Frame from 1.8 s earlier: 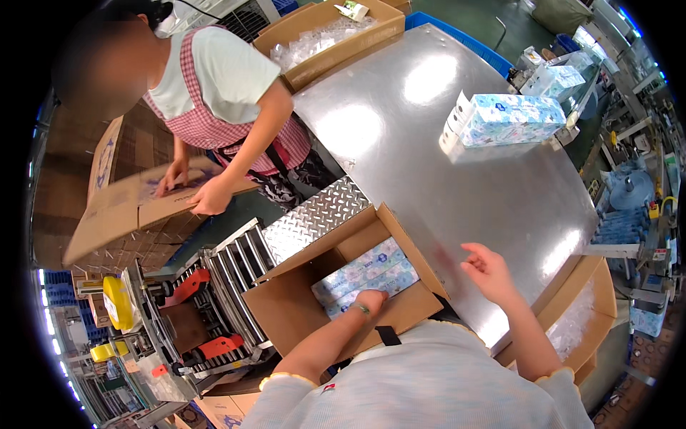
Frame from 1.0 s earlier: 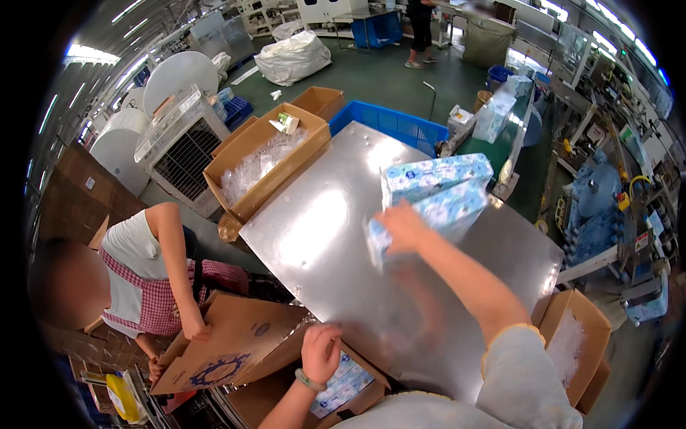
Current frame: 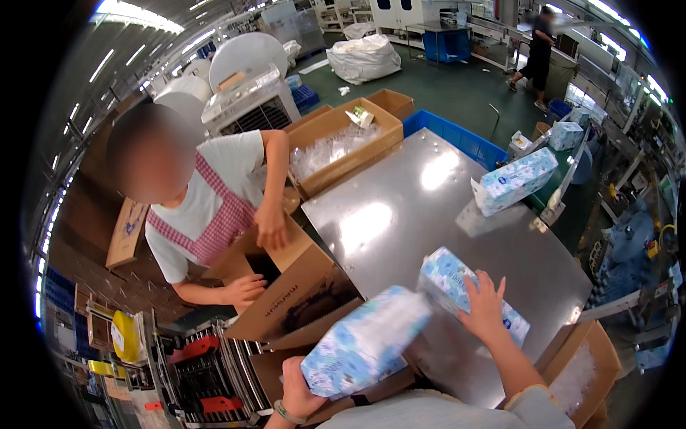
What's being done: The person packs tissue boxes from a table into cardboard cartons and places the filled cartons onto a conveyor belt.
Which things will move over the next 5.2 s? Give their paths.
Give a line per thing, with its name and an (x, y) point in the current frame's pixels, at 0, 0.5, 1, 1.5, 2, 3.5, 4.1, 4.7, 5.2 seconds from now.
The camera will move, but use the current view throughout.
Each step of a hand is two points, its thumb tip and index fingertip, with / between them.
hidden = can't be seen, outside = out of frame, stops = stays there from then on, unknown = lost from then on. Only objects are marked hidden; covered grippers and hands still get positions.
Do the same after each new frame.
blue floral tissue pack: (364, 341) (365, 384) (360, 387) (369, 375) (369, 375) (369, 375) hidden hidden hidden
blue floral tissue pack: (472, 297) (317, 338) (344, 342) (347, 341) hidden hidden hidden hidden hidden
blue floral tissue pack: (516, 180) (516, 180) (516, 180) (493, 205) (431, 255) (333, 364) (341, 378) (322, 394) (322, 394)
blue floral tissue pack: (565, 135) (565, 135) (565, 135) (565, 135) (565, 135) (471, 332) (341, 365) (314, 349) (321, 348)
left hand: (333, 386)/(313, 360) (349, 401)/(349, 384) (366, 391)/(364, 374) (355, 365)/(352, 345) (403, 296)/(402, 266) (337, 376)/(328, 350) (357, 381)/(338, 349) (329, 381)/(314, 360) (304, 379)/(291, 366)
right hand: (460, 309)/(467, 280) (373, 370)/(339, 337) (333, 349)/(315, 343) (464, 218)/(460, 190) (436, 236)/(429, 203) (483, 317)/(487, 304) (399, 360)/(373, 340) (341, 352)/(316, 340) (360, 331)/(360, 319)

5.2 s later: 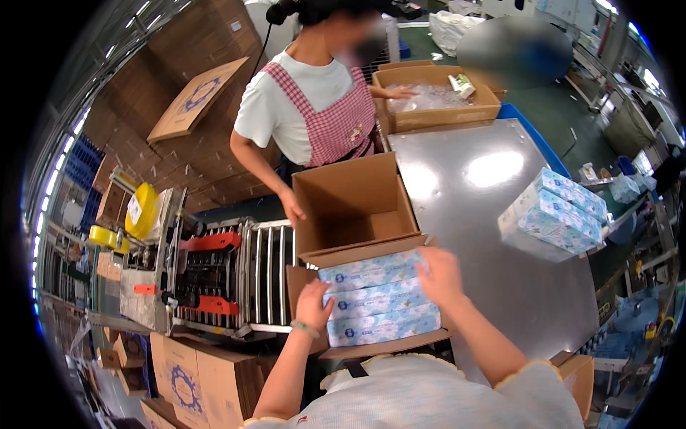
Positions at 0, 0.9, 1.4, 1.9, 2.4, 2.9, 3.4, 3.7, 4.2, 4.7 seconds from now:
brown cardboard carton: (373, 302) (272, 304) (265, 300) (254, 289) (201, 262) (189, 271) (178, 280) (178, 280) (178, 280) hidden
brown cardboard carton: (195, 381) (195, 381) (195, 381) (195, 381) (195, 381) (195, 381) (189, 396) (159, 410) (236, 368) (325, 281)
left hand: (333, 300)/(326, 283) (255, 351)/(260, 321) (256, 264)/(247, 261) (274, 297)/(263, 278) (225, 257)/(217, 250) (244, 359)/(234, 349) (226, 394)/(220, 386) outside (128, 390)/(140, 375) (259, 272)/(255, 254)
right hand: (420, 266)/(423, 255) (287, 327)/(294, 304) (312, 314)/(325, 308) (303, 307)/(302, 315) (255, 248)/(269, 245) (220, 248)/(238, 247) (305, 321)/(309, 315) (333, 311)/(333, 310) (342, 353)/(343, 337) (363, 298)/(347, 279)

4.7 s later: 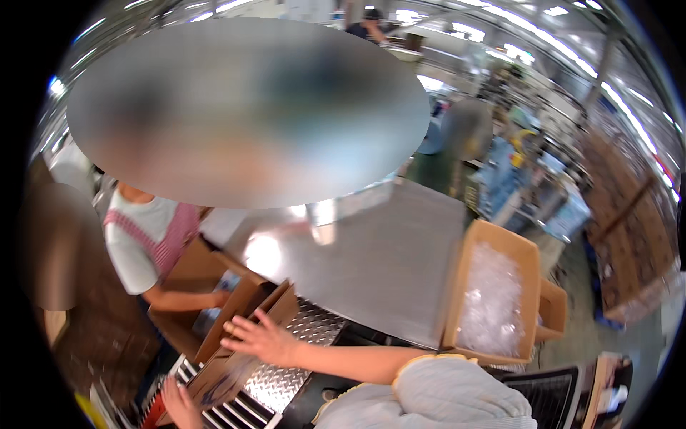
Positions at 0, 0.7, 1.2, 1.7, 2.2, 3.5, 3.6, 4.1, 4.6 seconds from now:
brown cardboard carton: (230, 359) (252, 305) (273, 318) (272, 332) (277, 338) (260, 349) (268, 340) (281, 346) (287, 361)
blue floral tissue pack: hidden hidden (336, 183) (336, 183) (336, 183) (336, 183) (336, 183) (336, 183) (320, 197)
left hand: (186, 388)/(173, 377) (203, 356)/(184, 333) (214, 339)/(200, 320) (207, 351)/(193, 337) (297, 401)/(278, 374) (237, 392)/(240, 387) (235, 383)/(241, 377) (244, 397)/(244, 396) (265, 317)/(254, 302)
right hand: (256, 345)/(230, 337) (222, 326)/(205, 305) (235, 347)/(237, 343) (254, 334)/(254, 335) (301, 366)/(286, 367) (244, 404)/(242, 401) (252, 404)/(251, 394) (324, 294)/(314, 276) (340, 219)/(348, 187)

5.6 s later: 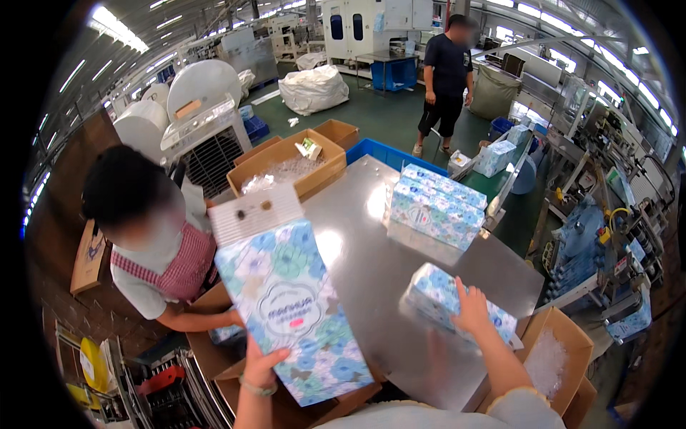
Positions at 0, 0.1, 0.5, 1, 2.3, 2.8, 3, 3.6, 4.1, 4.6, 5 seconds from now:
blue floral tissue pack: (289, 306) (270, 336) (331, 402) hidden hidden hidden hidden hidden hidden hidden hidden
blue floral tissue pack: (461, 306) (452, 302) (275, 357) (328, 386) hidden hidden hidden hidden hidden hidden hidden
blue floral tissue pack: (434, 216) (434, 216) (434, 216) (434, 216) (379, 325) (303, 347) (310, 403) (326, 408) (340, 400) stops
blue floral tissue pack: (445, 186) (445, 186) (445, 186) (445, 186) (436, 304) (432, 322) (394, 335) (308, 365) (313, 362) stops
left hand: (289, 353)/(271, 316) (282, 386)/(249, 346) (328, 412)/(329, 392) (331, 424)/(323, 410) (379, 340)/(403, 314) (301, 396)/(269, 366) (329, 413)/(315, 389) (346, 412)/(340, 391) (325, 392)/(310, 366) (312, 385)/(308, 376) (307, 389)/(304, 379)
right hand: (455, 319)/(463, 279) (448, 312)/(452, 276) (352, 369)/(337, 342) (329, 391)/(307, 386) (447, 325)/(442, 289) (454, 314)/(446, 310) (424, 333)/(409, 324) (312, 367)/(293, 367) (495, 354)/(506, 347) (504, 398)/(509, 396) (515, 406)/(516, 404)

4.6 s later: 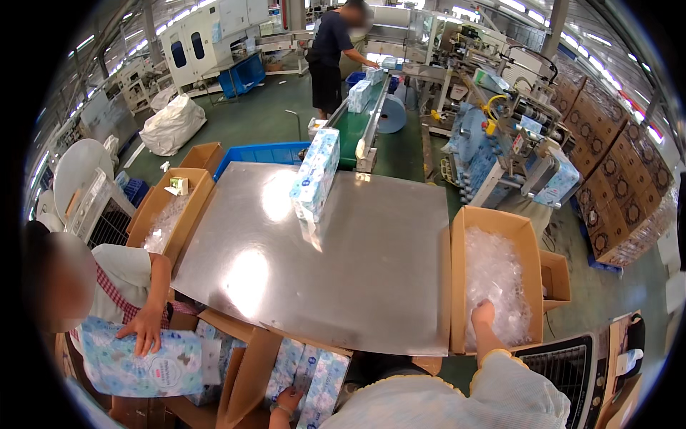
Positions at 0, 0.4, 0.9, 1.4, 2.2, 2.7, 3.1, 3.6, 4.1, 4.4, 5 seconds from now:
blue floral tissue pack: (316, 172) (316, 172) (316, 172) (316, 172) (316, 172) (316, 172) (316, 172) (274, 280) (230, 296) (216, 360) (268, 383)
blue floral tissue pack: (360, 95) (360, 95) (360, 95) (360, 95) (360, 95) (360, 95) (360, 95) (360, 95) (316, 229) (354, 271) outside
small clear plastic pieces: hidden (498, 308) (488, 297) (371, 364) (297, 380) (291, 375) (291, 376) hidden hidden hidden hidden
left hand: (302, 392)/(293, 387) (299, 398)/(291, 391) (296, 408)/(288, 399) (357, 384)/(365, 373) (301, 386)/(298, 383) (283, 377)/(283, 377) (285, 375)/(284, 372) (278, 303)/(256, 272) (225, 326)/(212, 301) (254, 397)/(229, 385) (313, 399)/(287, 392)
right hand: (475, 307)/(479, 302) (491, 308)/(491, 305) (482, 297)/(483, 298) (373, 349)/(369, 353) (295, 359)/(290, 353) (364, 305)/(362, 302) (349, 271)/(338, 263) (273, 269)/(255, 242) (317, 249)/(322, 242) (338, 286)/(323, 252) (306, 415)/(278, 420)

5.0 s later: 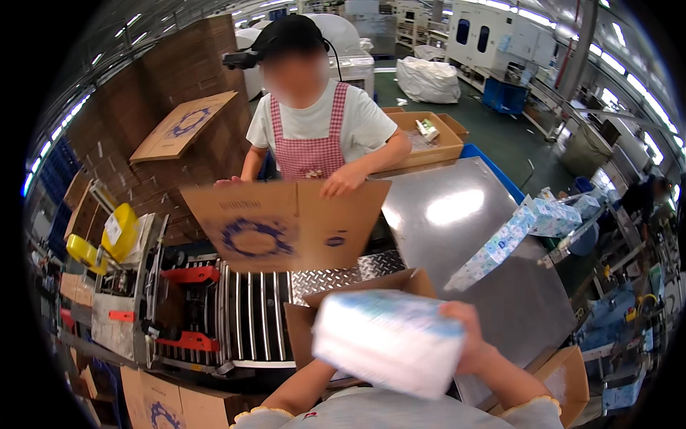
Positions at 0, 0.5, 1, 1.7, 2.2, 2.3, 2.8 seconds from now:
brown cardboard carton: (359, 322) (359, 322) (359, 322) (369, 329) (309, 339) (281, 341) (259, 333)
blue floral tissue pack: (379, 306) (369, 334) (372, 333) (372, 333) (372, 333) (372, 333) hidden
blue floral tissue pack: (388, 341) (360, 302) (362, 304) (359, 306) (359, 306) (359, 306) hidden
left hand: (368, 348)/(357, 324) (355, 349)/(344, 339) (341, 328)/(321, 314) (323, 344)/(310, 330) (252, 344)/(244, 340) (243, 348)/(232, 338) (254, 338)/(241, 306)
right hand: (422, 352)/(423, 335) (385, 321)/(369, 300) (391, 320)/(388, 293) (420, 291)/(421, 279) (374, 333)/(377, 325) (330, 338)/(338, 321) (298, 343)/(309, 311)

